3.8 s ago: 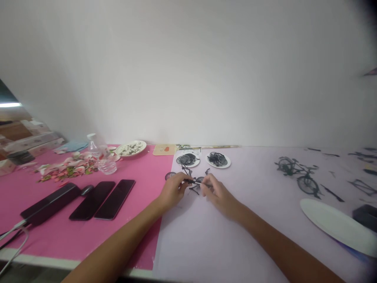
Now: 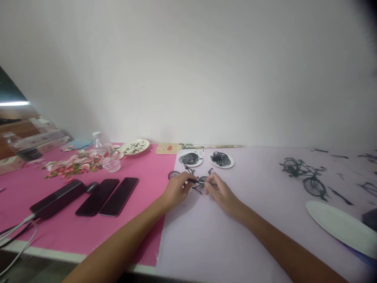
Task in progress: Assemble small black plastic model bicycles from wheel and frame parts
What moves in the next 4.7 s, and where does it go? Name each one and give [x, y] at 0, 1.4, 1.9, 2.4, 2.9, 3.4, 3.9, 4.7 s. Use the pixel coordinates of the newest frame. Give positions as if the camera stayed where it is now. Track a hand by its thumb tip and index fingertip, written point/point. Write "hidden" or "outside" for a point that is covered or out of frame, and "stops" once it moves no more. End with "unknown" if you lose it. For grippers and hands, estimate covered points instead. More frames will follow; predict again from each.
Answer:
left hand: [192, 182]/[197, 179] [191, 181]/[196, 178] [191, 181]/[196, 178] [191, 182]/[197, 179] [192, 181]/[196, 178] [191, 182]/[197, 178] [195, 183]/[198, 179] [196, 183]/[187, 163]

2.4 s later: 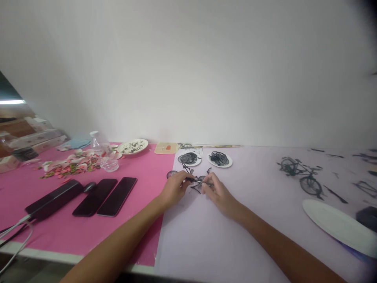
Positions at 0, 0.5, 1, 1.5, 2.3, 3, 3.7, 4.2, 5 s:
black model bicycle frame: [188, 175] [188, 175] [189, 175] [190, 172] [191, 175] [194, 181] [193, 180] [184, 174] [171, 168]
small black screwdriver: [206, 183] [205, 182] [206, 183] [208, 181] [211, 180] [216, 181] [214, 180] [222, 172] hidden
left hand: [189, 181]/[195, 178] [190, 180]/[194, 177] [189, 181]/[195, 178] [193, 182]/[197, 178] [194, 182]/[185, 162] [201, 185]/[200, 185] [203, 188]/[199, 187] [192, 175]/[187, 177] [175, 169]/[171, 171]
right hand: [203, 183]/[205, 184] [203, 181]/[206, 184] [203, 182]/[202, 183] [202, 182]/[203, 181] [204, 180]/[204, 179] [210, 178]/[209, 180] [207, 178]/[206, 179] [218, 169]/[217, 172] [207, 181]/[208, 181]

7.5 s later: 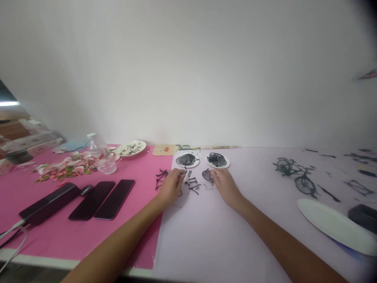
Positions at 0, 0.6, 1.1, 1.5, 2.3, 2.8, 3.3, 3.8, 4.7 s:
black model wheel with fork: [209, 175] [211, 173] [208, 175] [208, 181] [208, 185] stops
small black bicycle frame piece: [193, 186] [193, 186] [193, 186] [193, 186] [193, 186] [194, 186] [202, 176] [203, 176] [199, 187]
left hand: [184, 175]/[186, 174] [181, 174]/[183, 175] [188, 183]/[194, 184] [183, 176]/[186, 177] [171, 167]/[174, 165] [178, 172]/[180, 172] [176, 172]/[179, 171] [176, 172]/[179, 172] [169, 171]/[170, 173]
right hand: [212, 172]/[209, 173] [217, 168]/[213, 169] [213, 170]/[210, 172] [210, 174]/[209, 179] [208, 176]/[207, 178] [197, 192]/[200, 194] [205, 178]/[206, 180] [205, 177]/[207, 180] [202, 184]/[203, 186]

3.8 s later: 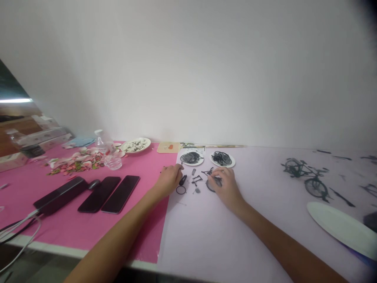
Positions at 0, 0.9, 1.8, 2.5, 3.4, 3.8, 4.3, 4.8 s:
small black bicycle frame piece: [208, 175] [204, 185] [201, 184] [201, 184] [201, 184] [201, 182] [201, 184] [205, 184]
left hand: [181, 170]/[183, 170] [173, 169]/[175, 171] [177, 171]/[178, 172] [178, 171]/[181, 170] [187, 172]/[191, 170] [183, 173]/[189, 169] [181, 175]/[187, 174] [190, 186]/[190, 180]
right hand: [210, 176]/[211, 178] [206, 183]/[208, 184] [218, 173]/[218, 175] [218, 175]/[216, 173] [211, 180]/[208, 177] [200, 196]/[195, 186] [200, 193]/[195, 184] [202, 187]/[199, 182]

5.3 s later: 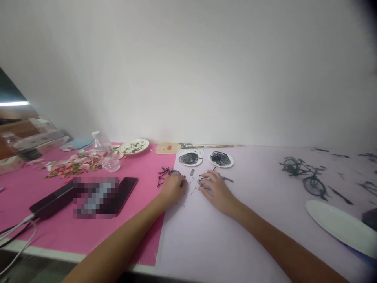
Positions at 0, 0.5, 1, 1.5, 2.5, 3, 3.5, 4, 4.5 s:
left hand: [184, 183]/[186, 185] [187, 180]/[188, 183] [200, 182]/[198, 185] [200, 181]/[201, 183] [197, 180]/[201, 176] [196, 178]/[199, 180] [198, 179]/[200, 182] stops
right hand: [201, 187]/[198, 185] [201, 186]/[197, 184] [202, 185]/[199, 184] [203, 184]/[199, 183] [209, 177]/[206, 179] [206, 180]/[204, 182] stops

